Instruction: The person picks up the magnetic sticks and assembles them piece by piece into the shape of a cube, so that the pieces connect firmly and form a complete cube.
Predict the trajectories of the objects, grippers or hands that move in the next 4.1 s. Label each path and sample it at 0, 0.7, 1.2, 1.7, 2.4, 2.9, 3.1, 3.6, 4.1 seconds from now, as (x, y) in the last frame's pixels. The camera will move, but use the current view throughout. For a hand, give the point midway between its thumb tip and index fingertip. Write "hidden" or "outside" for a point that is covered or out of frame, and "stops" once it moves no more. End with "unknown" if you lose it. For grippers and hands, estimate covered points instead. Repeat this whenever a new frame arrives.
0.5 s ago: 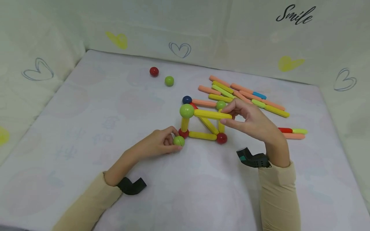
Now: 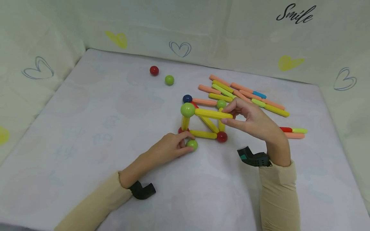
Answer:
green magnetic ball: (193, 145) (194, 141) (193, 141) (193, 141) (193, 141) (192, 141) (191, 146) (197, 143) (233, 124)
left hand: (192, 147) (192, 141) (191, 106) (199, 116) stops
right hand: (224, 119) (224, 118) (223, 118) (223, 118) (215, 133) (189, 146) (186, 149) (193, 146) (231, 127)

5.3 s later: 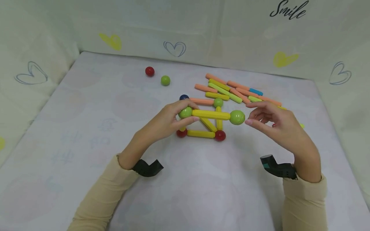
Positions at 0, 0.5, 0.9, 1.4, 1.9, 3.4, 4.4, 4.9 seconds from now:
long salmon magnetic stick: (289, 132) (289, 132) (289, 132) (289, 134) (289, 133) (275, 120) (230, 128) (226, 128)
right hand: (248, 117) (287, 112) (292, 122) (294, 130) (293, 132) (273, 122) (227, 129) (224, 132)

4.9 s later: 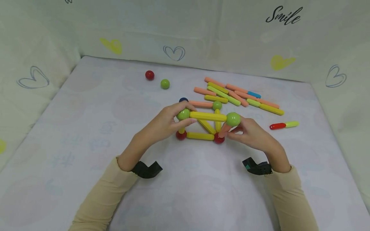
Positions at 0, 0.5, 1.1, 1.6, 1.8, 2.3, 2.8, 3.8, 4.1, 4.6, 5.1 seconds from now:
short red magnetic stick: (277, 126) (277, 126) (277, 126) (277, 126) (277, 126) (278, 125) (273, 119) (240, 121) (211, 131) (195, 128) (194, 126)
right hand: (223, 134) (230, 129) (271, 120) (275, 127) (275, 128) (274, 126) (271, 121) (238, 127) (213, 138) (195, 134) (196, 136)

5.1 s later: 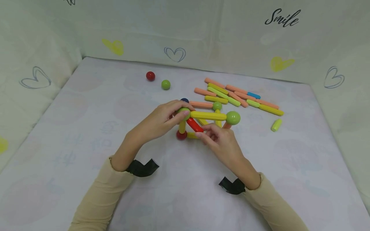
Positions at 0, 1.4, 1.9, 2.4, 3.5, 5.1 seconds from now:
short lime magnetic stick: (277, 125) (277, 125) (277, 125) (274, 125) (270, 122) (272, 127)
right hand: (197, 135) (279, 104) (283, 117) (277, 122) (271, 121) unknown

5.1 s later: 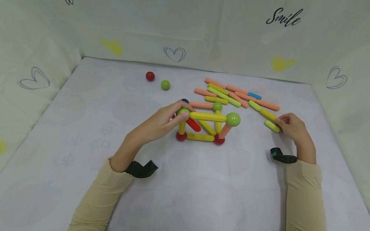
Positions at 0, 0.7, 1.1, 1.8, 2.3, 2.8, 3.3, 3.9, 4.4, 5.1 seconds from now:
long yellow magnetic stick: hidden (271, 122) (271, 129) (258, 127) (208, 141) (207, 138) (202, 142) (206, 136) (204, 133) (205, 131)

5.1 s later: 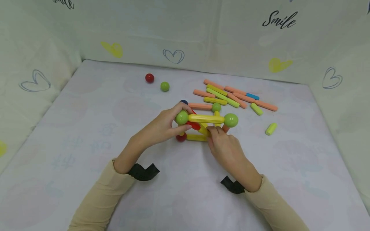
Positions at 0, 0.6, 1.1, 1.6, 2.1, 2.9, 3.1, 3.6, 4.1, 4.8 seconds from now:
magnetic stick and ball frame: (201, 123) (202, 123) (202, 121) (199, 124) (195, 123) (196, 123) (196, 123) (200, 120) (195, 118) (195, 117)
green magnetic ball: (231, 120) (231, 120) (231, 118) (221, 129) (204, 135) (205, 135) (204, 135) (199, 130) (183, 121) (179, 119)
long salmon magnetic stick: (225, 129) (225, 129) (223, 131) (214, 140) (200, 145) (201, 145) (200, 145) (195, 139) (181, 132) (179, 130)
short red magnetic stick: (194, 125) (194, 125) (193, 123) (186, 120) (180, 115) (180, 114) (180, 115) (184, 108) hidden hidden
long yellow magnetic stick: (204, 131) (208, 132) (208, 132) (199, 135) (190, 133) (188, 128) (187, 128) (189, 122) hidden hidden
left hand: (189, 122) (179, 131) (181, 137) (174, 129) (171, 120) (194, 152) (195, 150) (190, 146) (177, 138) (174, 136)
right hand: (206, 136) (228, 141) (217, 143) (208, 153) (198, 155) (219, 132) (220, 131) (221, 136) (214, 141) (211, 142)

